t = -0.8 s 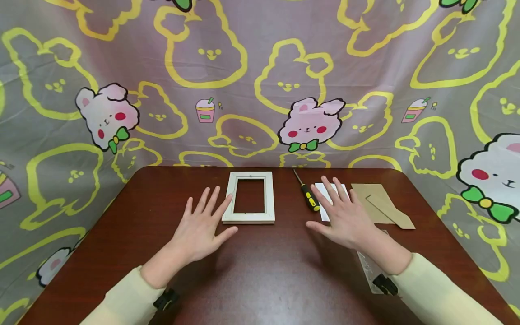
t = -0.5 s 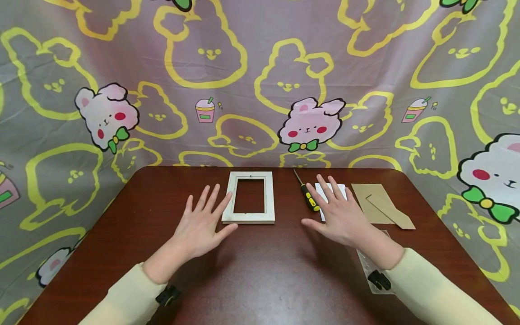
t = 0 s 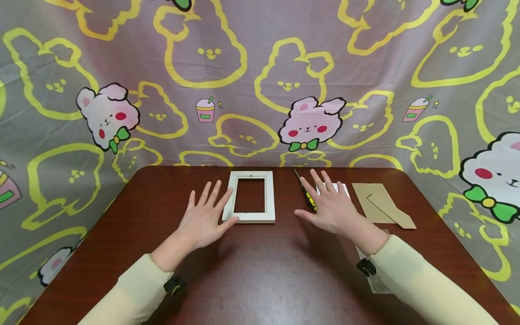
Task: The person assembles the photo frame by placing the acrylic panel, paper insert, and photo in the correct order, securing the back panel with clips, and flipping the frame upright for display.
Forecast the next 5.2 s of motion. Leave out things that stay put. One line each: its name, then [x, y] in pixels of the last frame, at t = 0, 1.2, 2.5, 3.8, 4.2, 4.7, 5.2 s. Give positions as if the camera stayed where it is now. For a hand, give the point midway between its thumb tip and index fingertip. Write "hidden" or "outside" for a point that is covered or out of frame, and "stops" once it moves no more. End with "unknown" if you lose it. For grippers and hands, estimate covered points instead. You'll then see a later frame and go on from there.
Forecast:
white wooden photo frame: [250, 195] [250, 195] [250, 195] [250, 195] [251, 195] [253, 192] [262, 191]
left hand: [235, 203] [232, 190] [230, 190] [231, 199] [231, 199] [232, 196] [238, 193]
right hand: [299, 195] [281, 184] [266, 191] [269, 200] [269, 198] [272, 196] [282, 197]

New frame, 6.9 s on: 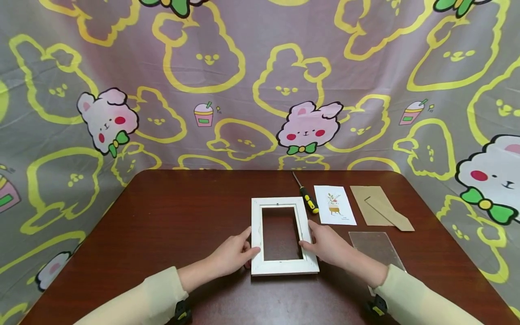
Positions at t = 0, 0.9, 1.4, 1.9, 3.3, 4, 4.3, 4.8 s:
left hand: [255, 237] [258, 245] [253, 230] [258, 213] stops
right hand: [302, 235] [302, 247] [301, 248] [302, 244] [341, 236] [380, 247] stops

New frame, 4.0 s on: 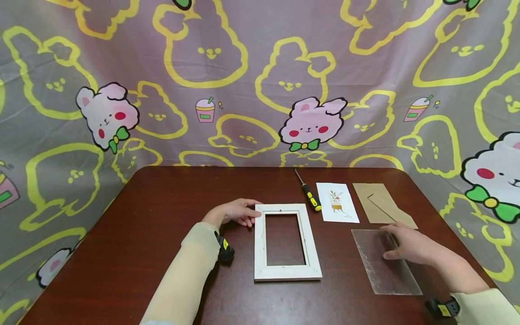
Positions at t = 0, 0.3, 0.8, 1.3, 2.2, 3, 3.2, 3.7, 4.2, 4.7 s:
clear acrylic panel: [385, 261] [385, 261] [385, 261] [385, 260] [385, 260] [386, 259] [385, 257] [375, 234] [351, 215] [328, 204]
right hand: [383, 244] [383, 246] [385, 245] [383, 244] [386, 245] [389, 238] [391, 234] [385, 213] [365, 195] [342, 187]

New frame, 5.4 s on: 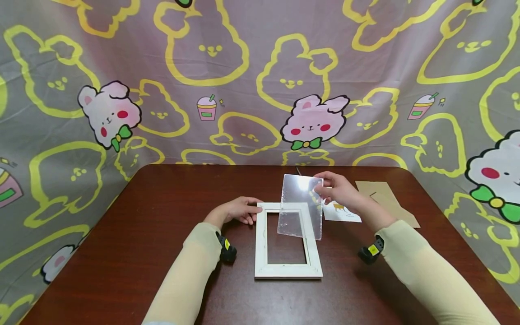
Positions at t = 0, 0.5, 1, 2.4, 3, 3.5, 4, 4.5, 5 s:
clear acrylic panel: [301, 206] [289, 213] [286, 223] [285, 233] [285, 235] stops
right hand: [314, 186] [300, 192] [294, 198] [293, 210] [293, 214] stops

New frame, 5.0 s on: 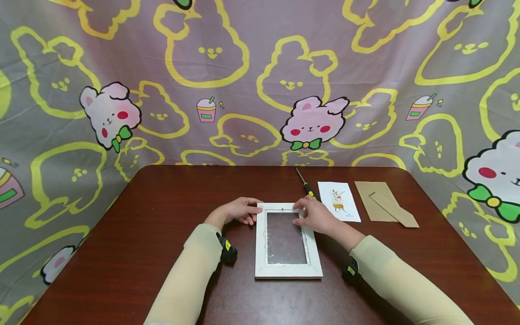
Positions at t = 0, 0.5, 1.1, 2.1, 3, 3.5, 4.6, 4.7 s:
right hand: [293, 217] [294, 215] [321, 200] [348, 200] [347, 202] [347, 209] stops

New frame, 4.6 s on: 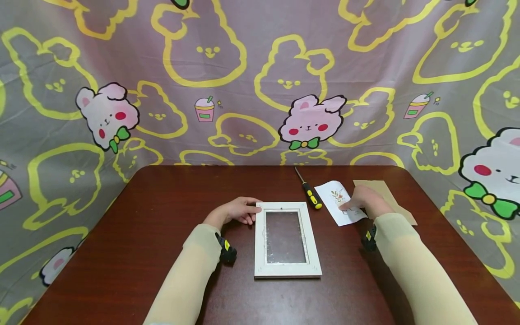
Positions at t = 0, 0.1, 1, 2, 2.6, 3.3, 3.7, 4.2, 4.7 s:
white card with plant illustration: [340, 202] [340, 201] [342, 200] [349, 198] [340, 189] [322, 196] [312, 203] [307, 215] [308, 223]
right hand: [346, 207] [346, 207] [352, 200] [361, 192] [352, 182] [332, 188] [321, 196] [315, 207] [312, 215]

